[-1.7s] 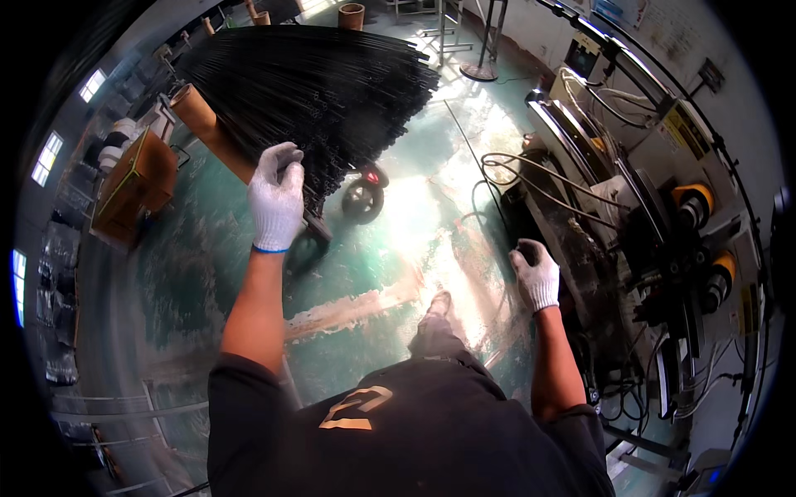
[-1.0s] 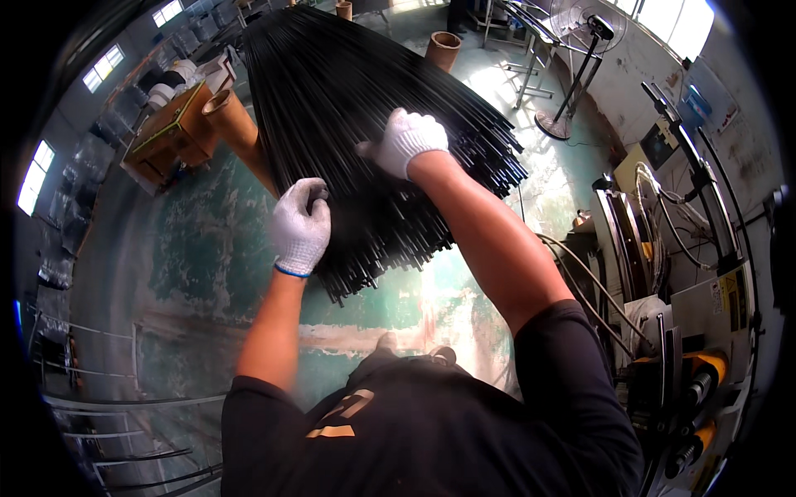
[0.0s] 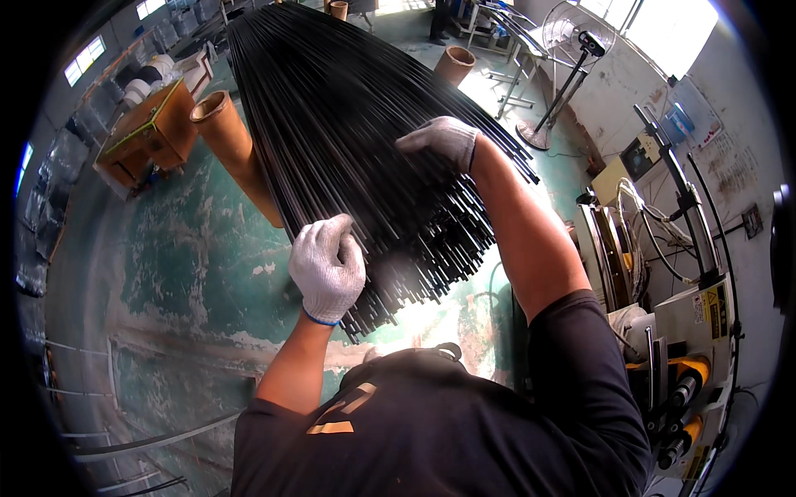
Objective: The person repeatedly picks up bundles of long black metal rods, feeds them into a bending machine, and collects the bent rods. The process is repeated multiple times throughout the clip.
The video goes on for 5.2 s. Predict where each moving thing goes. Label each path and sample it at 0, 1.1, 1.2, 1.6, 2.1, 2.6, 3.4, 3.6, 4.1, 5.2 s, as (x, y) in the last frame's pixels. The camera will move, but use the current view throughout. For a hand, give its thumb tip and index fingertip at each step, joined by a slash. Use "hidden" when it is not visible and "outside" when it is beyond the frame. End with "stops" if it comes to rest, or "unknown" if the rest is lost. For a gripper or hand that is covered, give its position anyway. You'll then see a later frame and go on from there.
bundle of long black metal rods: hidden hidden hidden (383, 99) (425, 185) (475, 241) (526, 402) (550, 417) (618, 433) (647, 409)
left hand: (343, 234)/(350, 221) (341, 232)/(347, 223) (342, 232)/(347, 223) (343, 231)/(348, 224) (345, 250)/(351, 245) (485, 307)/(502, 311) (557, 405)/(564, 392) (614, 384)/(619, 382) (641, 364)/(644, 365) (642, 239)/(641, 246)
right hand: (398, 149)/(399, 147) (404, 136)/(406, 148) (402, 140)/(404, 151) (396, 150)/(408, 158) (547, 361)/(562, 353) (619, 469)/(620, 479) outside outside (608, 477)/(609, 477) (656, 444)/(652, 447)

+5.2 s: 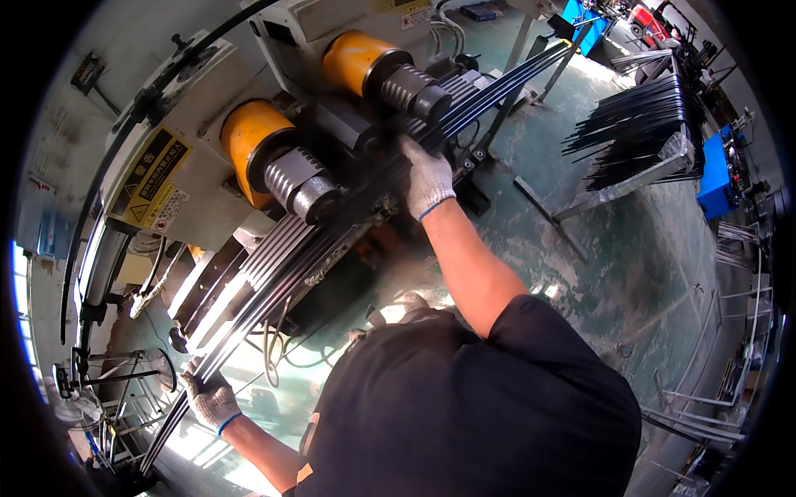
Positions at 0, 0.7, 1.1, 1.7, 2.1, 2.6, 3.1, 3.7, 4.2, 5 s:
bundle of long black metal rods: (354, 209) (349, 188) (356, 179) (355, 187) (367, 193) (329, 192) (343, 192) (376, 172) (374, 176) (361, 165)
left hand: (181, 374)/(185, 366) (204, 318)/(213, 309) (188, 331)/(193, 320) (214, 310)/(218, 299) (190, 342)/(192, 334) (202, 326)/(205, 307) (159, 417)/(158, 410) (154, 427)/(154, 417) (149, 440)/(148, 427) (264, 354)/(271, 350)
right hand: (403, 139)/(407, 135) (396, 129)/(385, 139) (381, 128)/(377, 141) (418, 161)/(413, 163) (471, 203)/(465, 212) (431, 214)/(432, 218) (435, 291)/(445, 302) (435, 297)/(439, 306) (407, 306)/(415, 305) (409, 254)/(416, 256)

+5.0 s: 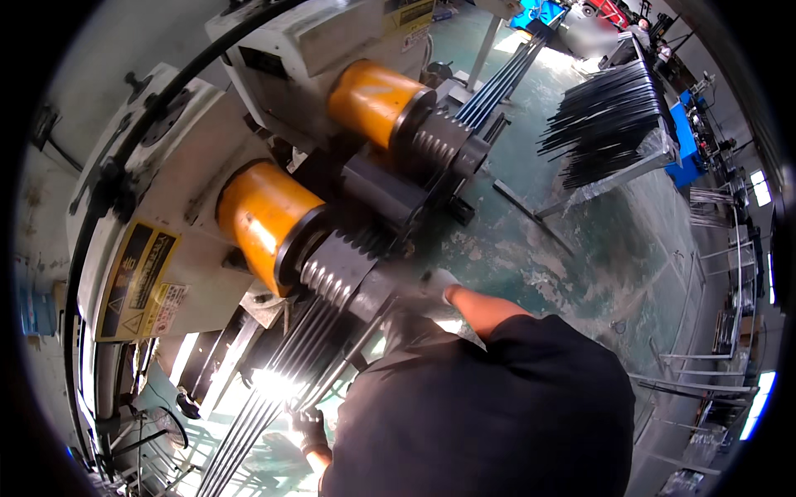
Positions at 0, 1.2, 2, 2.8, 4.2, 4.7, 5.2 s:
left hand: (287, 410)/(292, 403) (382, 395)/(381, 396) (409, 375)/(404, 374) unknown
right hand: (418, 287)/(423, 287) (479, 273)/(479, 278) (701, 279)/(668, 287) unknown

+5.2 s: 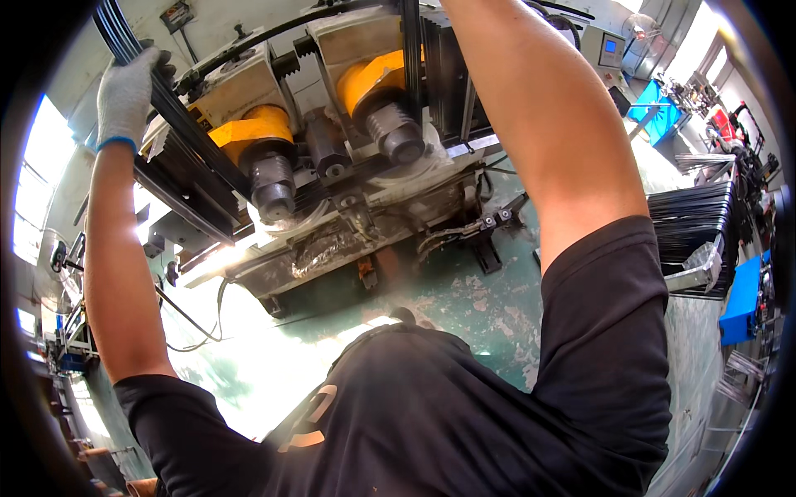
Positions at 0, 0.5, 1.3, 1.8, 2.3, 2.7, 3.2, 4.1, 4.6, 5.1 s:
bundle of long black metal rods: (342, 190) (334, 201) (515, 327) (702, 272) (714, 251) (716, 247) (666, 229) hidden hidden hidden
left hand: (156, 49)/(158, 50) (152, 61)/(150, 65) (329, 279)/(333, 272) (462, 336)/(465, 328) (544, 323)/(539, 317) (550, 319)/(549, 315) (504, 362)/(495, 357) (366, 486)/(364, 484) outside/(343, 495) outside/(320, 496)
right hand: outside outside (567, 241)/(577, 226) (671, 254)/(666, 251) (682, 242)/(678, 239) (707, 230)/(710, 227) (698, 191)/(703, 188) outside outside outside

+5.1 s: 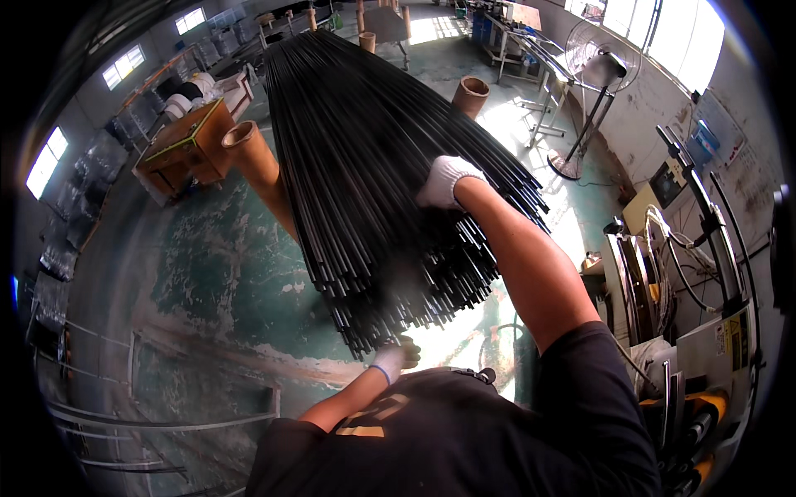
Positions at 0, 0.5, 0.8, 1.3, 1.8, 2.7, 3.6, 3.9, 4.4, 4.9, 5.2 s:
bundle of long black metal rods: hidden hidden hidden (413, 138) (465, 215) (562, 469) (662, 438) (662, 441) (659, 449) (653, 450) (659, 454)
left hand: (407, 345)/(411, 343) (401, 353)/(402, 352) (400, 354)/(401, 352) (409, 362)/(409, 359) (461, 372)/(466, 373) (585, 361)/(589, 360) (672, 269)/(676, 275) (664, 265)/(664, 271) (666, 309)/(664, 313) (660, 272)/(663, 278) (664, 296)/(663, 300)
right hand: (427, 197)/(440, 192) (444, 175)/(442, 177) (433, 183)/(430, 175) (462, 203)/(478, 223) (585, 446)/(599, 443) outside outside (653, 494)/(646, 494) (659, 470)/(658, 466) (656, 473)/(655, 469) (658, 476)/(653, 473)

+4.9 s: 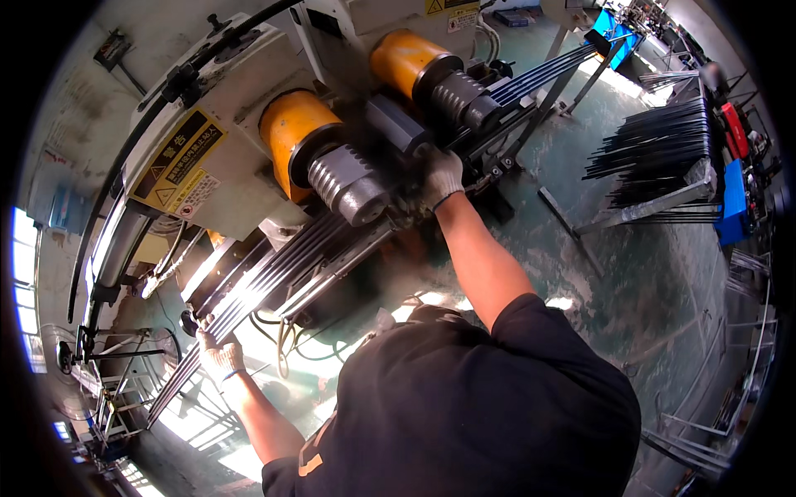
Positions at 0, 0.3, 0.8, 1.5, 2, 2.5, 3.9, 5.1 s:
bundle of long black metal rods: (392, 184) (397, 178) (395, 188) (342, 215) (308, 241) (349, 208) (399, 175) (399, 175)
left hand: (196, 330)/(196, 315) (213, 316)/(216, 310) (218, 317)/(222, 307) (164, 406)/(167, 394) (158, 418)/(159, 406) (158, 410)/(156, 400) (166, 429)/(171, 414) (300, 326)/(306, 326)
right hand: (421, 142)/(415, 146) (429, 145)/(424, 149) (461, 191)/(455, 192) (441, 281)/(439, 288) (427, 306)/(430, 314) (408, 315)/(413, 321) (401, 305)/(406, 313) (483, 326)/(491, 331)

